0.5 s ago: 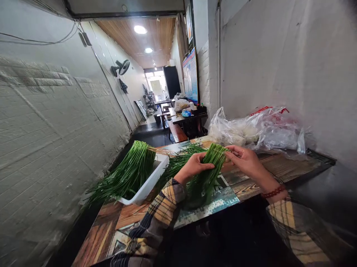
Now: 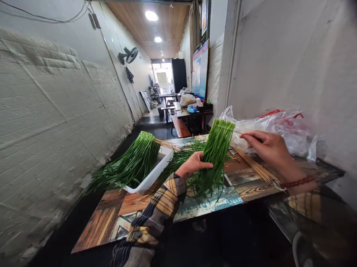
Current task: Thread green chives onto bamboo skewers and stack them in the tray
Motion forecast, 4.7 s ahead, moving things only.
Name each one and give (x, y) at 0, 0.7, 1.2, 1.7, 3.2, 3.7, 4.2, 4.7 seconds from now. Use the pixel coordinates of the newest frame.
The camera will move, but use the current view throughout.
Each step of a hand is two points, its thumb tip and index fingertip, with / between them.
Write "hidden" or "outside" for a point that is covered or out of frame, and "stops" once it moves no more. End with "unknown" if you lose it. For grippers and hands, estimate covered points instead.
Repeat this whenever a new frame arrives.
bamboo skewer full of green chives: (216, 152) (199, 118) (116, 146) (131, 165) hidden hidden hidden hidden
left hand: (215, 168)/(214, 161) (204, 183)/(196, 180) (208, 184)/(205, 177) (203, 184)/(199, 179) (175, 169)/(180, 162) (208, 156)/(209, 152) (208, 167)/(210, 162) (208, 167)/(210, 165)
right hand: (244, 137)/(239, 138) (220, 115)/(219, 116) (145, 130)/(146, 133) (160, 148)/(160, 149) (211, 169)/(207, 168) (230, 170)/(226, 168) (263, 180)/(261, 176) (271, 183)/(271, 187)

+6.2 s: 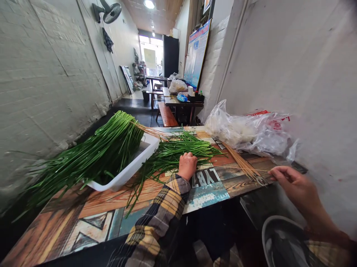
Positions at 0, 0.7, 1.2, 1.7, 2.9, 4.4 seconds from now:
thin bamboo skewer: (264, 171) (237, 163) (220, 158) (220, 180) (226, 202) (227, 205)
small bunch of green chive stalks: hidden (204, 161) (207, 162) (203, 157) (207, 167) (210, 167)
left hand: (197, 160)/(196, 163) (201, 163)/(204, 162) (211, 167)/(208, 164) (204, 157)/(205, 158) (206, 166)/(208, 169) (214, 169)/(213, 170)

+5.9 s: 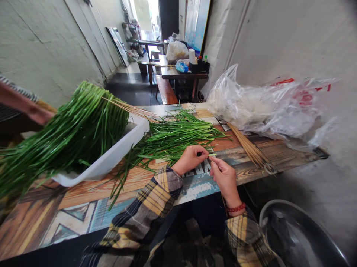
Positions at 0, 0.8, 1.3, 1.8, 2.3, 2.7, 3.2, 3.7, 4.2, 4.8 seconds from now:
thin bamboo skewer: (223, 196) (221, 198) (218, 186) (218, 187) (218, 187) (217, 184) (218, 183) stops
small bunch of green chive stalks: (205, 155) (209, 160) (202, 155) (203, 155) (200, 158) (202, 158) (205, 161) (211, 161) stops
left hand: (206, 155)/(209, 158) (209, 160)/(208, 165) (195, 138)/(196, 133) (186, 138)/(188, 134) (191, 145)/(194, 140) (199, 156)/(202, 156) (202, 154)/(204, 156) (209, 158)/(211, 159) (209, 157)/(210, 159) (211, 159)/(213, 160)
right hand: (212, 162)/(208, 159) (211, 161)/(210, 165) (211, 159)/(210, 156) (213, 159)/(210, 156) (211, 162)/(208, 159) (211, 162)/(208, 160) (212, 165)/(209, 163) (217, 165)/(213, 162) (218, 166)/(214, 163) (216, 166)/(210, 162)

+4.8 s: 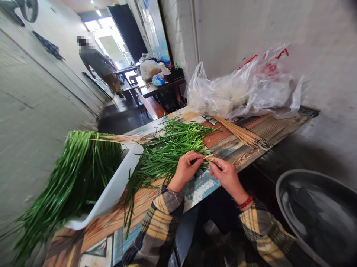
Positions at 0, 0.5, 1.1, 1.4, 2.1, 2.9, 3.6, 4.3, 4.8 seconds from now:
right hand: (210, 163)/(205, 161) (211, 163)/(205, 161) (210, 163)/(208, 154) (210, 163)/(209, 155) (208, 164)/(207, 162) (209, 165)/(208, 166) (209, 166)/(207, 166) (210, 164)/(206, 162) (210, 164)/(206, 161)

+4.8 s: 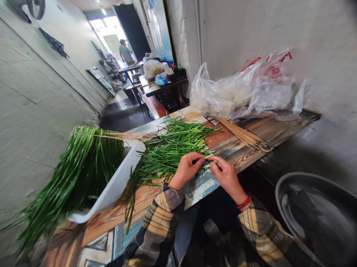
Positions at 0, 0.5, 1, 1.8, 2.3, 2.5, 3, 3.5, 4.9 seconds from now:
left hand: (204, 159)/(207, 161) (205, 160)/(208, 163) (206, 163)/(210, 166) (198, 159)/(199, 161) (202, 160)/(205, 161) (203, 160)/(205, 161) (204, 160)/(206, 163) (205, 160)/(207, 163) (197, 157)/(201, 156)
right hand: (211, 163)/(207, 160) (212, 163)/(211, 154) (211, 163)/(213, 161) (210, 163)/(208, 162) (210, 163)/(207, 162) (210, 163)/(207, 162) (211, 163)/(207, 162) (211, 164)/(210, 154) (210, 163)/(209, 162)

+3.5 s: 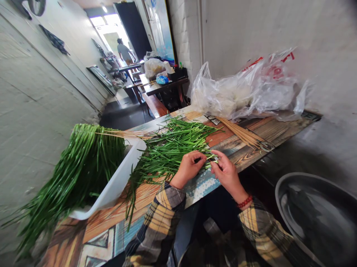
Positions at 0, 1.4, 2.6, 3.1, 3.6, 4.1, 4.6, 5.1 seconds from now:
left hand: (206, 159)/(208, 162) (198, 156)/(202, 155) unknown
right hand: (212, 162)/(211, 153) (211, 162)/(210, 161) (212, 161)/(209, 160) (213, 162)/(209, 159) (213, 161)/(211, 156) (212, 161)/(213, 159) stops

